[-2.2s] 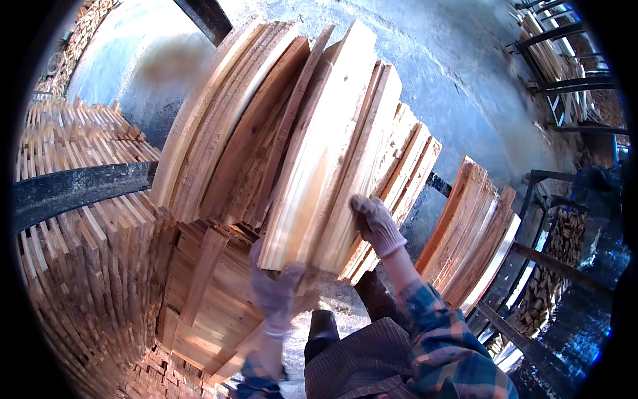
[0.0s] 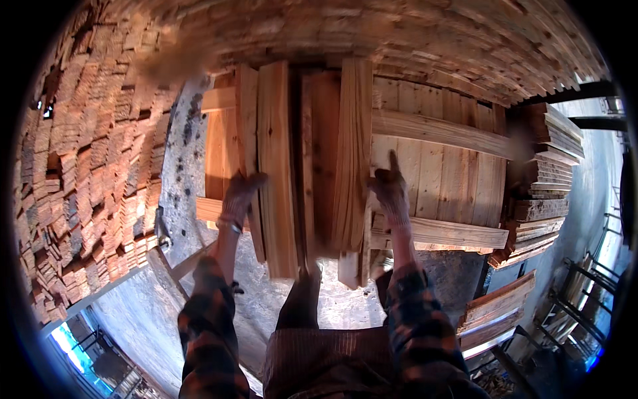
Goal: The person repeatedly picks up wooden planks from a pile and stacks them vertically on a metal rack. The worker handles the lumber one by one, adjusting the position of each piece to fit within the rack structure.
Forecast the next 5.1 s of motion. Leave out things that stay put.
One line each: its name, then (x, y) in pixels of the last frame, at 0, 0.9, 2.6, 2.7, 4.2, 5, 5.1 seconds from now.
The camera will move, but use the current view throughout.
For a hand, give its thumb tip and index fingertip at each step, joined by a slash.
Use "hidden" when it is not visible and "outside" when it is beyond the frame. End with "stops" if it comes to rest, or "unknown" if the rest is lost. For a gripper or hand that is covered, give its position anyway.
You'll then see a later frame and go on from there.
bundle of wooden planks: (304, 168) (298, 172) (256, 169) (257, 169) (250, 161) (278, 162) (274, 163)
pale wooden plank: hidden hidden (200, 157) (201, 157) (192, 150) (237, 167) (237, 167)
left hand: (252, 185)/(248, 181) (266, 188)/(235, 163) (198, 179)/(202, 174) (199, 177)/(204, 175) (212, 180)/(190, 158) (202, 173)/(189, 168) (196, 172)/(195, 170)
right hand: (356, 185)/(379, 154) (328, 184)/(359, 143) (287, 193)/(296, 166) (288, 191)/(297, 166) (256, 176)/(267, 152) (358, 165)/(363, 154) (346, 165)/(352, 152)

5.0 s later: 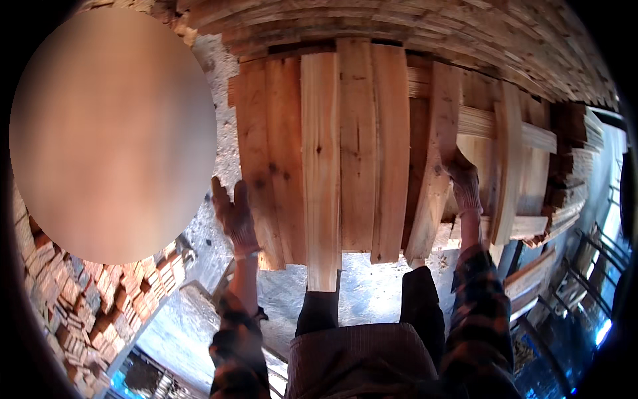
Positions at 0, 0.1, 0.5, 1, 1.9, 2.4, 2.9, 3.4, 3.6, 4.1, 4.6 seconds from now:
bundle of wooden planks: (351, 160) (342, 160) (345, 157) (330, 200) (328, 167) (381, 134) stops
pale wooden plank: (321, 165) (321, 165) (321, 165) (321, 165) (321, 165) (321, 165) (321, 165) (321, 165) (306, 171) (296, 303) (306, 291)
pale wooden plank: (507, 165) (507, 165) (507, 165) (503, 163) (441, 180) (441, 180) (429, 198) (419, 185) (422, 167) (415, 163) (406, 172)
grainy wooden plank: hidden hidden hidden (506, 141) (462, 150) (466, 164) (439, 156) (447, 147) stops
left hand: (251, 183)/(229, 177) (238, 181)/(234, 176) (232, 149)/(237, 154) (223, 187)/(220, 178) (227, 179)/(232, 179) (386, 279)/(384, 267) (406, 320)/(401, 306) (368, 268)/(334, 254) (322, 198)/(283, 180) (295, 298)/(281, 282) (295, 272)/(294, 271)
right hand: (445, 163)/(445, 150) (429, 162)/(432, 146) (428, 164)/(430, 147) (491, 188)/(522, 166) (453, 178)/(473, 157) (472, 181)/(473, 159) (442, 176)/(445, 158) (419, 208)/(417, 184) (430, 205)/(436, 169) (417, 201)/(430, 154) (411, 215)/(417, 167)

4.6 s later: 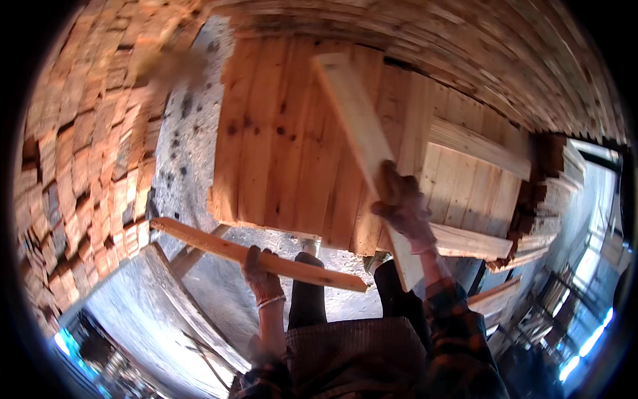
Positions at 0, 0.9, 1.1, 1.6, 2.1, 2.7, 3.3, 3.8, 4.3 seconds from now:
pale wooden plank: (257, 258) (562, 260) (562, 260) (562, 260) (562, 260) (562, 260) (562, 260) (442, 227) (374, 232)
pale wooden plank: (374, 165) hidden hidden hidden (324, 186) stops
small bundle of wooden planks: hidden (550, 232) (550, 232) (552, 234) (521, 247) (455, 182) (464, 185) (460, 180) (455, 179)
left hand: (253, 245)/(252, 245) (497, 220)/(488, 187) (527, 232)/(531, 199) (527, 246)/(538, 215) (507, 281)/(492, 247) (429, 206)/(419, 189) (385, 202)/(359, 181) (312, 195)/(273, 182) (296, 195)/(243, 193)
right hand: (372, 206)/(385, 163) (495, 257)/(505, 250) (523, 253)/(527, 252) (538, 247)/(529, 239) (517, 253)/(507, 240) (453, 199)/(451, 188) (455, 197)/(481, 176) (461, 194)/(484, 175) (472, 192)/(489, 175)

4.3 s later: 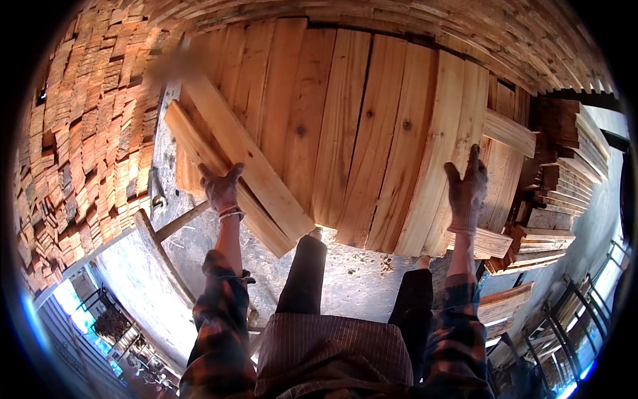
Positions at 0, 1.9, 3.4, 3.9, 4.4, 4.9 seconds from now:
pale wooden plank: (224, 185) (302, 224) (276, 198) stops
pale wooden plank: (244, 160) (312, 93) (305, 43) stops
small bundle of wooden planks: (424, 150) (443, 139) stops
thick bundle of wooden planks: (583, 135) (583, 135) (583, 135) (583, 135) (580, 138) (589, 159)
left hand: (243, 165)/(201, 164) (314, 230)/(314, 225) (256, 213)/(250, 197) (535, 200)/(525, 163) (564, 83)/(545, 60) (602, 145)/(589, 129)
right hand: (448, 166)/(470, 146) (370, 140)/(364, 95) (301, 195)/(298, 182) (520, 247)/(533, 238) (573, 191)/(583, 183) (590, 179)/(596, 183)

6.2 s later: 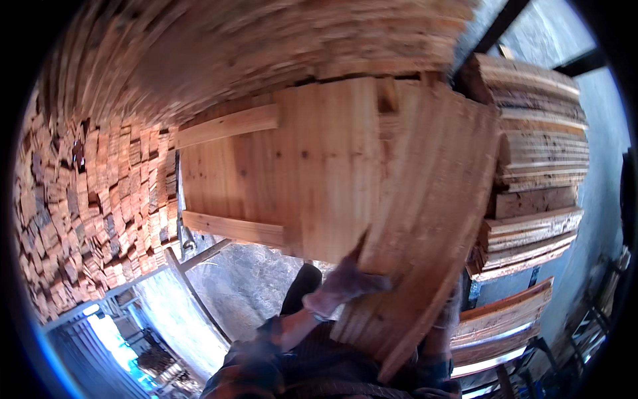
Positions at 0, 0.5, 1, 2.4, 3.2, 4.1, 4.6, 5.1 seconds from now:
thick bundle of wooden planks: (424, 224) (231, 180) (349, 177) (388, 177) (381, 169) (368, 173) stops
reddish wooden plank: hidden (257, 179) (372, 180) (463, 177) (458, 160) (390, 227) (362, 240) (365, 242)
tan wooden plank: hidden hidden hidden (246, 181) (246, 181) (246, 181) (246, 181) (286, 174)
bunch of three wooden planks: hidden hidden (220, 187) (220, 187) (220, 187) (220, 187) (220, 187) (215, 174)
left hand: (386, 282)/(377, 232) (230, 201)/(208, 186) (336, 226)/(323, 196) (374, 260)/(385, 260) (291, 240)/(311, 232) (296, 277)/(302, 276) (217, 242)/(202, 233) (236, 190)/(215, 179)
right hand: (446, 275)/(440, 261) (250, 194)/(250, 186) (365, 210)/(366, 200) (461, 192)/(466, 174) (439, 182)/(466, 148) (411, 249)/(393, 221) (328, 243)/(320, 216) (299, 198)/(309, 164)

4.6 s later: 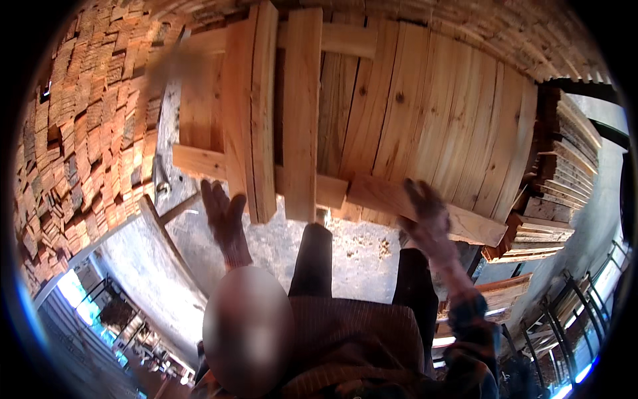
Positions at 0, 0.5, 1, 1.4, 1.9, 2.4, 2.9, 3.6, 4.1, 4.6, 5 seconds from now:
tan wooden plank: (302, 115) (371, 118) (468, 90) (478, 79) stops
bunch of three wooden planks: (249, 115) (249, 95) (247, 100) (239, 104) (199, 111) (189, 103) (186, 92) (215, 94) (249, 97) hidden hidden
bundle of rough wooden planks: (538, 237) (538, 237) (538, 237) (538, 237) (538, 237) (538, 237) (538, 237) (538, 237) (538, 237) (535, 241) (539, 253)
left hand: (239, 197)/(210, 183) (274, 124)/(240, 103) (261, 126)/(231, 108) (265, 127)/(241, 107) (210, 125)/(191, 106) (189, 125)/(177, 110) (180, 110)/(182, 103) (187, 117)/(184, 110) (356, 129)/(357, 90) (514, 229)/(521, 206) (514, 258)/(510, 236)
right hand: (402, 212)/(405, 180) (390, 154)/(402, 114) (481, 114)/(468, 82) (440, 107)/(446, 75) (247, 143)/(258, 112) (231, 134)/(243, 110) (223, 131)/(240, 102) (225, 130)/(239, 113) (457, 210)/(478, 199) (496, 246)/(492, 240) (503, 267)/(501, 266)

